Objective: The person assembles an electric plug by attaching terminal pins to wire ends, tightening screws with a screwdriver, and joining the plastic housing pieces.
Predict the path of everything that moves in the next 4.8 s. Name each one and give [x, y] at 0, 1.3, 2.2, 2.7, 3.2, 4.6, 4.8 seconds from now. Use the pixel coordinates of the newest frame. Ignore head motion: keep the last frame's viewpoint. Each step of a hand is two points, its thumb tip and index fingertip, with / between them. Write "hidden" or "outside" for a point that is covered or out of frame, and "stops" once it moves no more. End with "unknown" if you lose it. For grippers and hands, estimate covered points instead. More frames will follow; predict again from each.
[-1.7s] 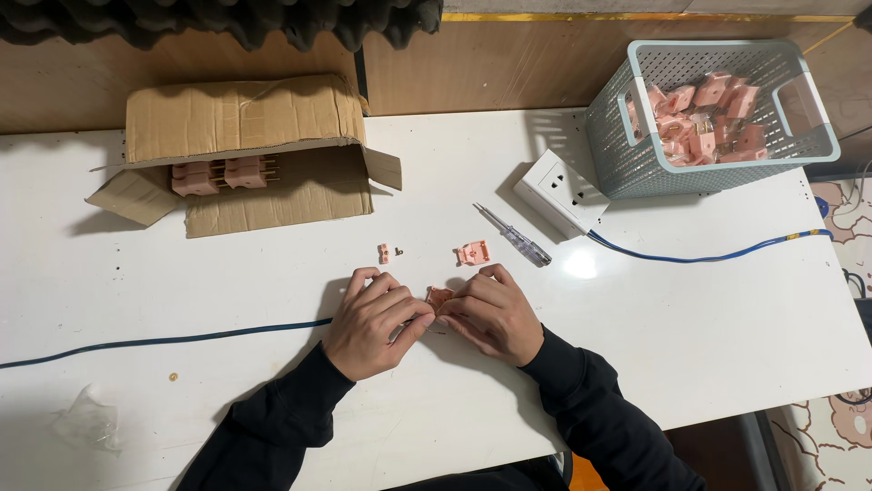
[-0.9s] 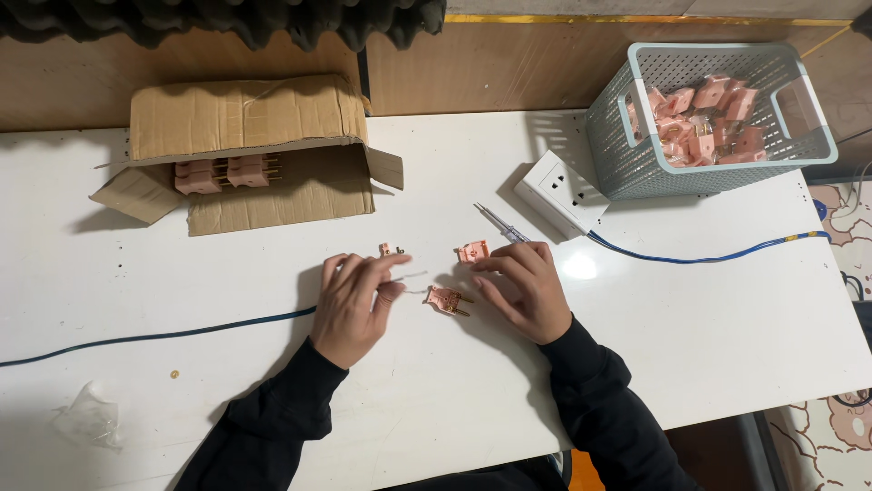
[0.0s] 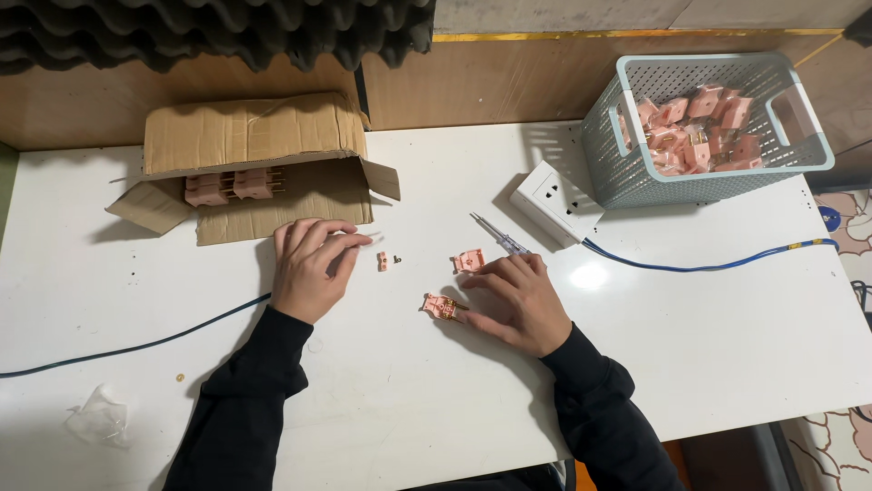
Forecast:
blue cable with stripped wire ends: [184, 333] [184, 331] [209, 323] stops
clear-handled screwdriver: [505, 241] [505, 241] [505, 241] [514, 252] [523, 242] [475, 287] [474, 286]
left hand: [356, 249]/[360, 245] [371, 268]/[372, 249] [444, 313]/[440, 291] [445, 317]/[440, 295] [445, 316]/[437, 300] stops
right hand: [458, 321]/[466, 290] [456, 318]/[457, 290] [480, 301]/[475, 273] [504, 262]/[504, 241] [518, 245]/[524, 238] [468, 285]/[475, 259] [464, 287]/[469, 261]

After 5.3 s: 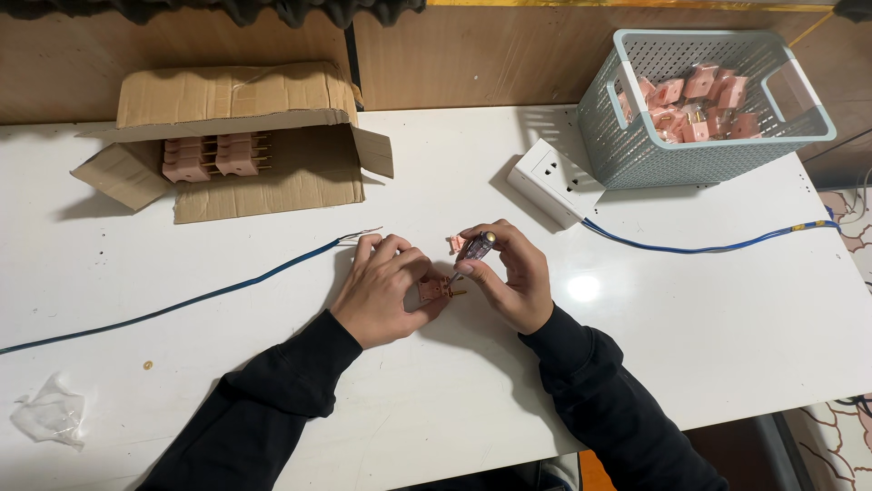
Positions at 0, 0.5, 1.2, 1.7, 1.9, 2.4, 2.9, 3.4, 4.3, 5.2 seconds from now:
right hand: [460, 262]/[464, 234] [460, 263]/[464, 237] [457, 265]/[464, 239] [468, 260]/[477, 211] [473, 261]/[470, 218] [465, 263]/[458, 229] [459, 270]/[461, 239] [482, 264]/[462, 235] [464, 264]/[469, 233] [462, 267]/[462, 241]

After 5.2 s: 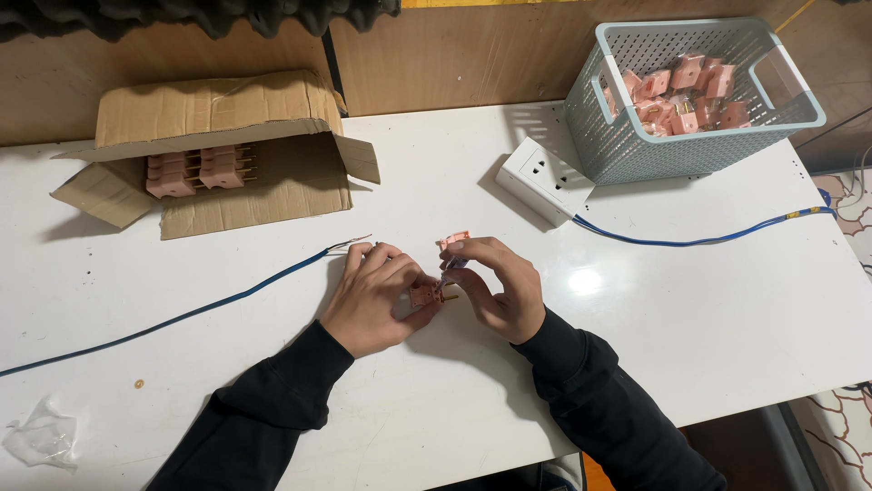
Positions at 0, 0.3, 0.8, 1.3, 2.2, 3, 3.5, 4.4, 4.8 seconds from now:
blue cable with stripped wire ends: [172, 322] [172, 322] [172, 322] [172, 322] [159, 327] [166, 319] [166, 319] [123, 343] [149, 334]
clear-handled screwdriver: [452, 265] [453, 265] [484, 245] [502, 225] [514, 198] [471, 246] [464, 252] [494, 200] [474, 211]
left hand: [441, 307]/[423, 293] [439, 307]/[423, 293] [438, 308]/[427, 288] [417, 277]/[409, 253] [364, 253]/[357, 233] [435, 305]/[429, 282] [437, 308]/[428, 282] [365, 248]/[358, 224] [336, 245]/[332, 227]
right hand: [448, 271]/[446, 245] [447, 272]/[447, 246] [489, 242]/[501, 211] [520, 214]/[540, 181] [532, 182]/[554, 163] [468, 251]/[486, 220] [462, 255]/[465, 224] [500, 202]/[513, 178] [482, 221]/[480, 198]

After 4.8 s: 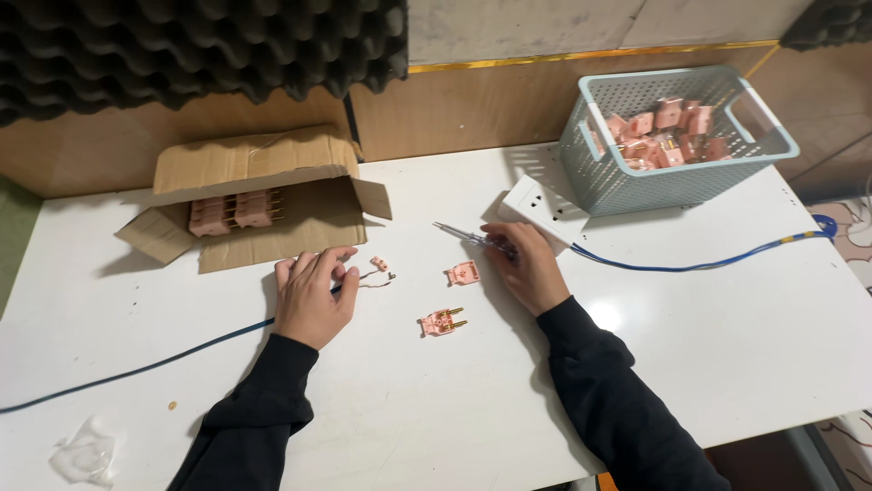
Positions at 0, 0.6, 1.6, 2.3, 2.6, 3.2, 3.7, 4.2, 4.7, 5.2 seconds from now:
left hand: [355, 273]/[352, 257] [363, 283]/[355, 272] [359, 279]/[352, 284] stops

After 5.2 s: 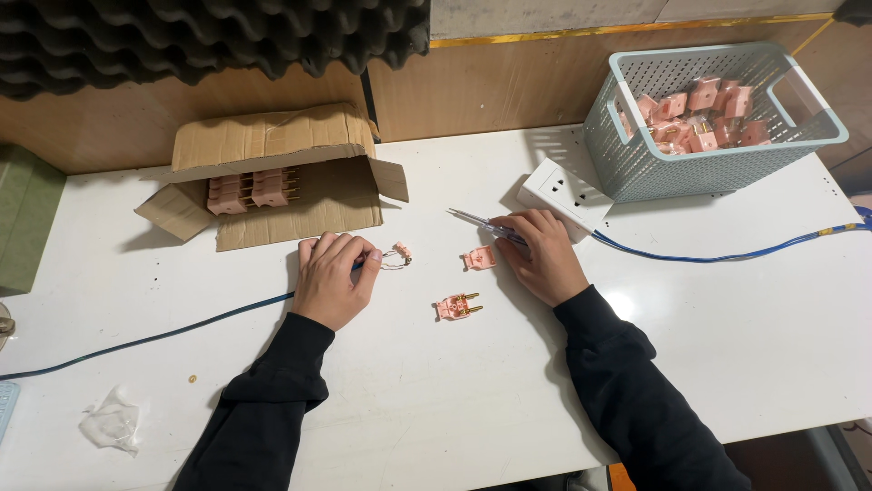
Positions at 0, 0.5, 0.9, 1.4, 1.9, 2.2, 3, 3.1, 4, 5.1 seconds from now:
brass terminal pin: [470, 296] [470, 296] [470, 296] [470, 296] [470, 296] [470, 296] hidden hidden [463, 291] [447, 290]
left hand: [378, 255]/[369, 265] [378, 255]/[369, 265] [378, 255]/[369, 264] [379, 255]/[369, 266] [378, 255]/[369, 265] [399, 276]/[393, 282] [421, 289]/[412, 301] [423, 292]/[414, 302] [447, 313]/[436, 297] [440, 295]/[436, 291]
right hand: [499, 240]/[495, 224] [499, 240]/[496, 224] [499, 241]/[495, 223] [499, 241]/[496, 223] [500, 241]/[496, 223] [467, 267]/[464, 240] [444, 295]/[444, 275] [449, 291]/[447, 283] [462, 296]/[469, 290] [453, 293]/[449, 288]

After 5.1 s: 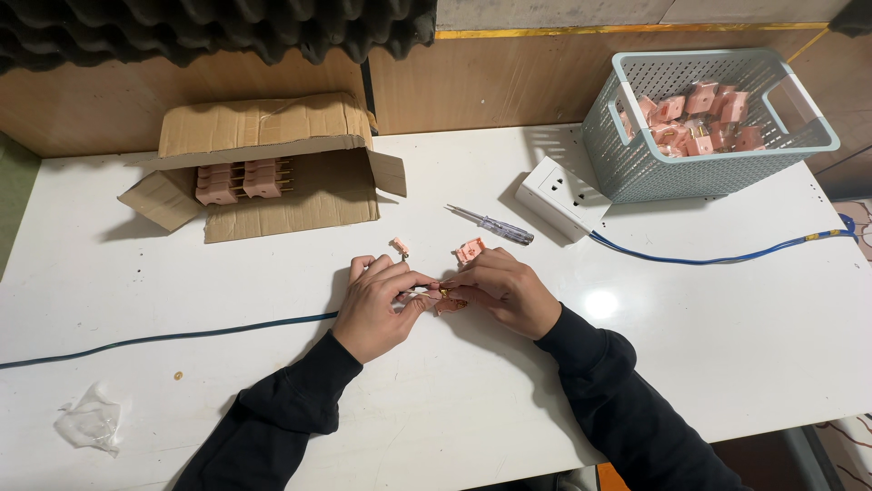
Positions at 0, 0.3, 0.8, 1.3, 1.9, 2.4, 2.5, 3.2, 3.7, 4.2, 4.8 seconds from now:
brass terminal pin: [446, 289] [445, 289] [455, 273] [452, 276] [450, 279] [452, 285] [454, 284] [456, 290] stops
left hand: [440, 295]/[435, 290] [437, 294]/[431, 291] [421, 277]/[421, 285] [427, 284]/[422, 291] [431, 289]/[426, 295] [444, 298]/[438, 291] [457, 315]/[441, 279] [439, 311]/[442, 293] [440, 309]/[446, 292] [441, 307]/[449, 288] [445, 315]/[449, 276]
right hand: [453, 293]/[449, 288] [451, 293]/[447, 283] [458, 277]/[455, 268] [459, 279]/[456, 270] [456, 284]/[454, 275] [459, 289]/[455, 279] [461, 288]/[457, 280] [469, 293]/[465, 290] [472, 293]/[470, 291] [470, 295]/[467, 293] [464, 292]/[461, 287]

